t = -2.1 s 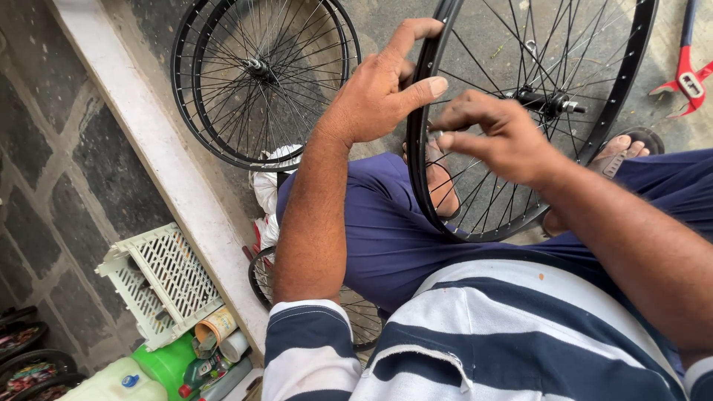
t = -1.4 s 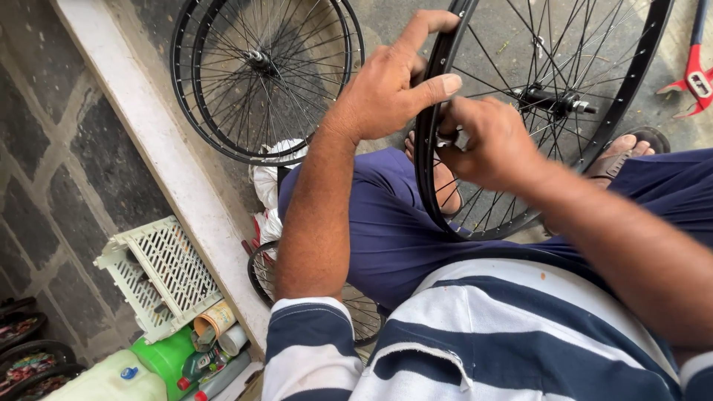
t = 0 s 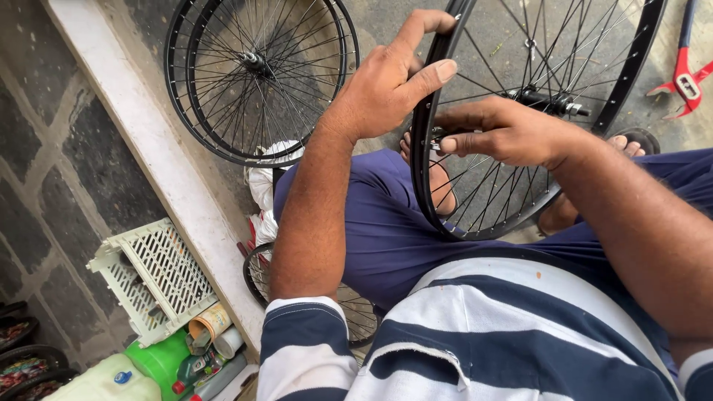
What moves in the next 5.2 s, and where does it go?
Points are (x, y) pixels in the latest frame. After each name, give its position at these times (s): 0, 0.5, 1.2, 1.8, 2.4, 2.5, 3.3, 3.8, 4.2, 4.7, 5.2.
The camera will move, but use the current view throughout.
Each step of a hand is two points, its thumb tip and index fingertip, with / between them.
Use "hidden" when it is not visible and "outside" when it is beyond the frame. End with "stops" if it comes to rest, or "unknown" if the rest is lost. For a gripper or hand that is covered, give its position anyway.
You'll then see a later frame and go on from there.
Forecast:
black spoked bicycle wheel: (544, 102) (538, 103) (547, 88) (543, 98) (545, 101) (544, 102) (545, 97) (537, 101) (536, 102) (536, 105) (542, 105)
left hand: (449, 70)/(444, 21) (453, 48)/outside (439, 97)/(434, 7) (437, 71)/(428, 36) (437, 75)/(431, 41) (437, 75)/(431, 44) (440, 75)/(433, 41) (439, 77)/(432, 44) (443, 76)/(436, 44) (462, 30)/outside (440, 90)/(440, 14)
right hand: (438, 154)/(422, 128) (437, 153)/(436, 138) (445, 138)/(436, 127) (433, 158)/(430, 133) (433, 162)/(426, 140) (439, 157)/(433, 144) (426, 161)/(419, 141) (435, 158)/(437, 144) (433, 161)/(416, 137) (434, 151)/(435, 140) (434, 145)/(432, 128)

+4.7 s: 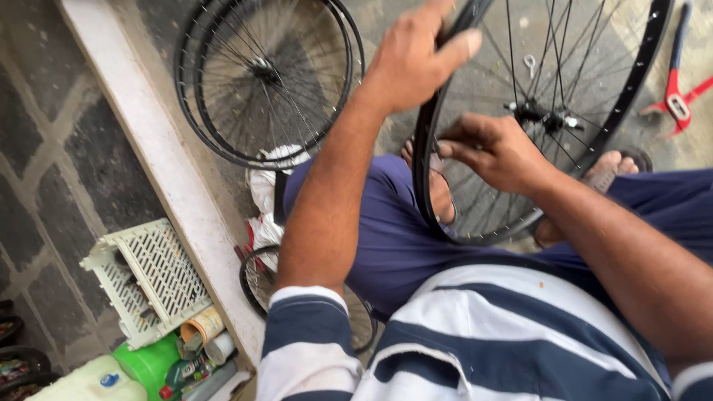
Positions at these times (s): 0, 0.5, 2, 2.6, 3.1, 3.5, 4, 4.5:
small round silver spoke wrench: (438, 151) (440, 153) (442, 143) (441, 151) (441, 159) (441, 160) (437, 172) (447, 150)
left hand: (474, 43)/outside (451, 98)/(453, 26) (455, 93)/(456, 29) (450, 97)/(454, 33) (454, 84)/(458, 36) (459, 62)/(459, 34) (456, 83)/(468, 10) (425, 110)/(432, 40)
right hand: (442, 158)/(443, 147) (443, 152)/(441, 135) (437, 158)/(437, 136) (437, 167)/(433, 142) (444, 169)/(450, 153) (443, 164)/(429, 141) (436, 182)/(433, 170) (459, 169)/(457, 151)

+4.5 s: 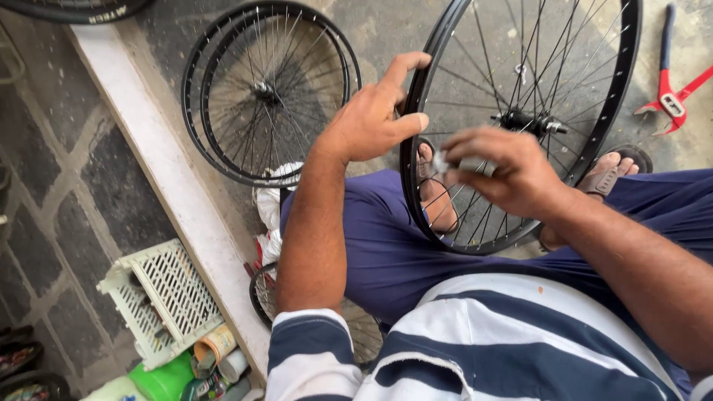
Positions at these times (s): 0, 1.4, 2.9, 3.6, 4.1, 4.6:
black spoked bicycle wheel: (526, 124) (524, 127) (537, 128) (504, 134) (502, 137) (502, 63)
small round silver spoke wrench: (441, 162) (426, 166) (429, 167) (442, 169) (496, 146) (605, 99)
left hand: (418, 123)/(422, 58) (426, 99)/(424, 59) (429, 90)/(430, 60) (429, 78)/(444, 63) (494, 47)/(474, 0) (494, 98)/(500, 11)
right hand: (454, 179)/(452, 161) (431, 177)/(434, 161) (430, 179)/(423, 158) (433, 182)/(429, 163) (451, 179)/(459, 159) (585, 133)/(621, 112)

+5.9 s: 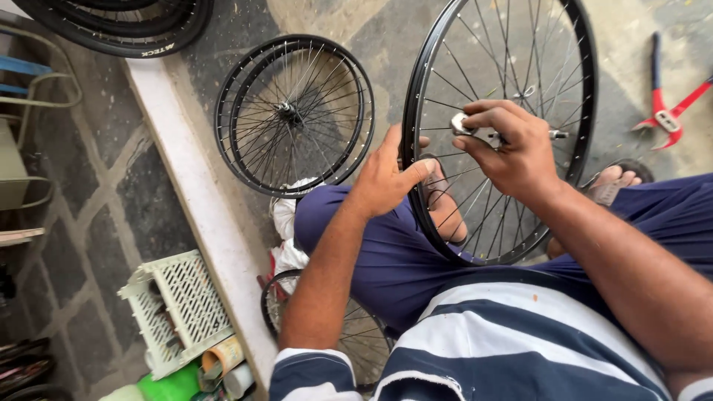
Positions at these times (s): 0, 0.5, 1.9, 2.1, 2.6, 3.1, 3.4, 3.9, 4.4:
black spoked bicycle wheel: (507, 131) (531, 134) (522, 137) (525, 144) (525, 137) (526, 144) (524, 148) (533, 146) (536, 141)
small round silver spoke wrench: (461, 125) (435, 172) (430, 197) (431, 194) (430, 193) (431, 196) (430, 190) (455, 165) (432, 171)
left hand: (430, 164)/(417, 132) (422, 160)/(416, 134) (431, 89)/(419, 68) (435, 92)/(421, 78) (430, 93)/(415, 97) (431, 93)/(418, 103) (431, 95)/(419, 99) (431, 117)/(416, 101) (417, 98)/(411, 121)
right hand: (458, 142)/(469, 124) (438, 177)/(430, 164) (436, 211)/(429, 188) (431, 209)/(429, 188) (432, 196)/(429, 180) (430, 211)/(426, 186) (438, 194)/(432, 182) (453, 183)/(456, 167) (441, 174)/(434, 161)

